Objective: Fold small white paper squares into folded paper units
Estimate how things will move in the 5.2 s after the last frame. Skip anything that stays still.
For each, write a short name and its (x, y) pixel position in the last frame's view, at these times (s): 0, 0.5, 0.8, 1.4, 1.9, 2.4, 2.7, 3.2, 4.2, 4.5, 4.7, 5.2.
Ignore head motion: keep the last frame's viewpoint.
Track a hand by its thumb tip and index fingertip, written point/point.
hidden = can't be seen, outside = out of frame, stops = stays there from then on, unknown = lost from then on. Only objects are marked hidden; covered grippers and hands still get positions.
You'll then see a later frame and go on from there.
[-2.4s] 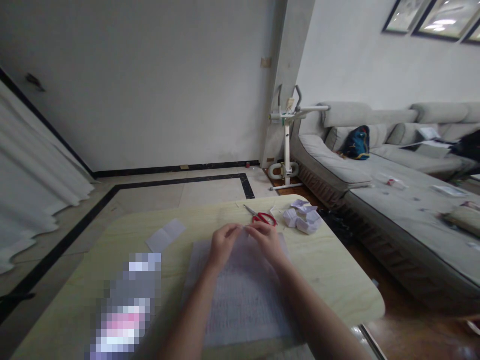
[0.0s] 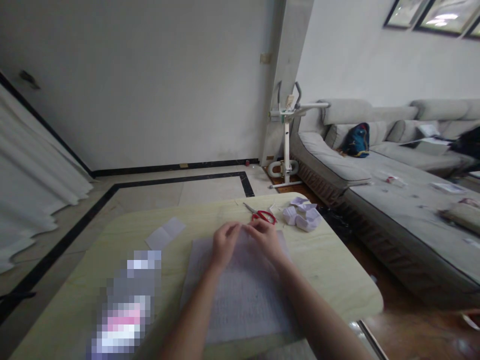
right hand: (246, 226)/(249, 231) (247, 226)/(249, 232) (245, 227)/(247, 233) (244, 228)/(247, 234) (243, 230)/(246, 238) (242, 233)/(247, 241) (241, 233)/(246, 243) (241, 234)/(246, 243) (252, 225)/(254, 231) (251, 228)/(250, 233) (250, 228)/(251, 236) (246, 227)/(249, 236)

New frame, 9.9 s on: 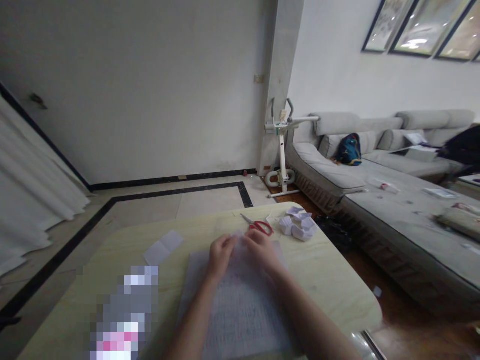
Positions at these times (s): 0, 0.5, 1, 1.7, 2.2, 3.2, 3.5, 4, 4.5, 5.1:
left hand: (237, 237)/(234, 249) (240, 238)/(237, 249) (236, 237)/(237, 242) (237, 239)/(239, 236) (243, 243)/(245, 245) (240, 240)/(243, 241) (240, 240)/(242, 238) (236, 240)/(239, 244) stops
right hand: (244, 238)/(245, 241) (245, 237)/(247, 242) (246, 235)/(248, 241) (247, 236)/(245, 231) (246, 238)/(245, 241) (245, 237)/(244, 233) (248, 236)/(247, 232) (248, 241)/(242, 233) (248, 242)/(242, 238) (244, 243)/(243, 241)

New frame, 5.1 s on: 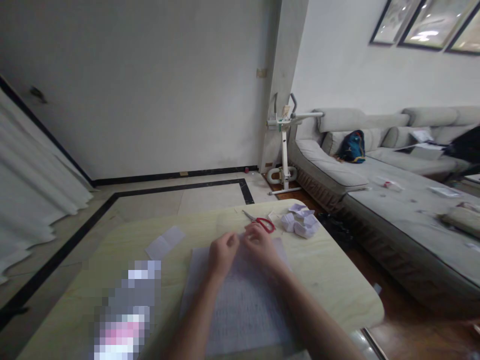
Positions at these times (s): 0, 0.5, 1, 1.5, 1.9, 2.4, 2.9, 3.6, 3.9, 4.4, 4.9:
left hand: (236, 236)/(239, 239) (235, 235)/(237, 234) (232, 233)/(237, 234) (240, 233)/(239, 228) (244, 236)/(241, 228) (246, 239)/(247, 230) (244, 237)/(243, 228) (246, 237)/(246, 235) stops
right hand: (246, 239)/(245, 238) (246, 239)/(244, 236) (243, 243)/(234, 235) (250, 245)/(238, 232) (247, 233)/(243, 233) stops

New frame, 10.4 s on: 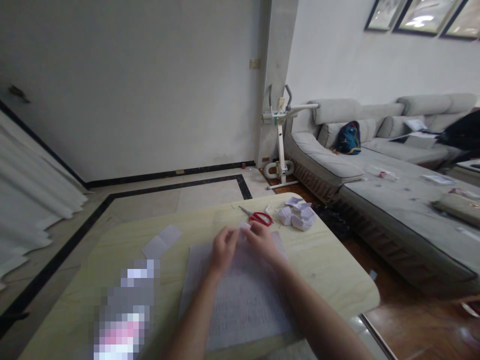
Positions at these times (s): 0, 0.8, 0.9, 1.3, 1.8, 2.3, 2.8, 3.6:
left hand: (240, 231)/(240, 236) (237, 230)/(238, 235) (237, 230)/(238, 236) (236, 228)/(236, 233) (242, 230)/(241, 223) (239, 230)/(244, 231) (240, 232)/(245, 230) (232, 227)/(241, 230)

